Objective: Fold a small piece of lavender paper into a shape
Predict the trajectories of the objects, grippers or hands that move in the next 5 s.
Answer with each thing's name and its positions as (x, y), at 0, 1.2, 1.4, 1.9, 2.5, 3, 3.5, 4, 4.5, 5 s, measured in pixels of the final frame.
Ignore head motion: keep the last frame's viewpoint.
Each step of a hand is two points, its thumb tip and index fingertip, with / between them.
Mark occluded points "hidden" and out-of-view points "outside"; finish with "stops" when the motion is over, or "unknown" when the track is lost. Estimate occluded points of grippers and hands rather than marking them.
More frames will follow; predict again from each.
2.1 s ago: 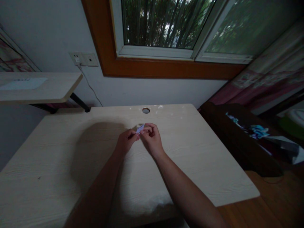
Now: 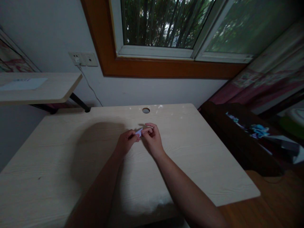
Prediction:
left hand: (139, 135)/(138, 139) (141, 136)/(141, 140) (141, 137)/(142, 141) (141, 136)/(139, 141) (138, 134)/(137, 136) (139, 135)/(138, 135) (137, 132)/(134, 133) (136, 133)/(136, 135) (135, 132)/(135, 134) (133, 130)/(133, 134)
right hand: (143, 131)/(146, 125) (143, 131)/(147, 125) (144, 130)/(147, 125) (143, 131)/(145, 126) (141, 132)/(140, 132) (140, 133)/(140, 134) (139, 134)/(138, 135) (138, 135)/(137, 136) (140, 133)/(140, 135) (141, 132)/(141, 134)

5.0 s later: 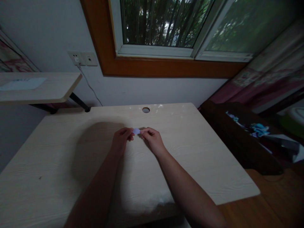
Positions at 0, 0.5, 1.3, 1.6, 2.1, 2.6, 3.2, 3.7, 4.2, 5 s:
left hand: (133, 129)/(133, 133) (136, 130)/(135, 126) (138, 134)/(138, 131) (138, 134)/(137, 131) (139, 134)/(138, 133) (138, 134)/(137, 134) (138, 134)/(138, 134) (137, 132)/(135, 131) (140, 136)/(138, 134) (138, 134)/(134, 131)

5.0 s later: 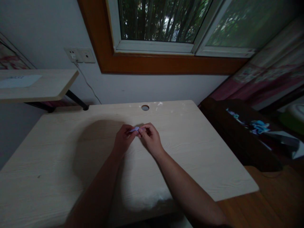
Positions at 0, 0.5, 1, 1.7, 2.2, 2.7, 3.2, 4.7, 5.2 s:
right hand: (140, 130)/(141, 129) (140, 131)/(143, 123) (138, 131)/(140, 131) (143, 127)/(142, 128) (141, 129)/(143, 126) (141, 129)/(140, 127) (140, 129)/(140, 128) (139, 131)/(138, 131) (140, 131)/(139, 131)

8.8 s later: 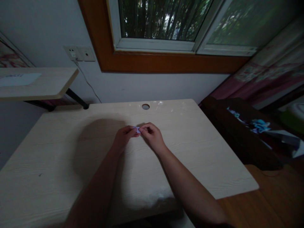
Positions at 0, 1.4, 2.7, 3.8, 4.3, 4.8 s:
left hand: (138, 129)/(139, 131) (137, 128)/(138, 130) (137, 129)/(138, 131) (137, 131)/(137, 134) (139, 134)/(140, 137) (140, 133)/(140, 137)
right hand: (140, 130)/(140, 130) (140, 131)/(140, 130) (140, 130)/(141, 130) (140, 131)/(141, 128) (142, 130)/(144, 122) (142, 131)/(144, 124)

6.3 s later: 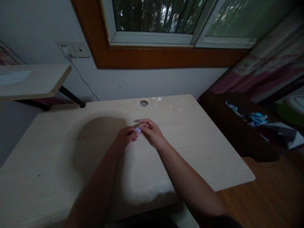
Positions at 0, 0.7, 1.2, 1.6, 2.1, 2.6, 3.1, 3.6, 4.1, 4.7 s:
small folded lavender paper: (138, 130) (139, 128) (140, 127) (140, 127) (142, 126) (140, 126) (141, 125) (141, 128) (139, 123) (140, 123)
right hand: (140, 128)/(139, 122) (140, 127)/(142, 121) (139, 128)/(140, 121) (141, 126)/(143, 121) (143, 124)/(146, 119) (141, 125)/(143, 120) (139, 127)/(143, 117) (142, 123)/(147, 118) stops

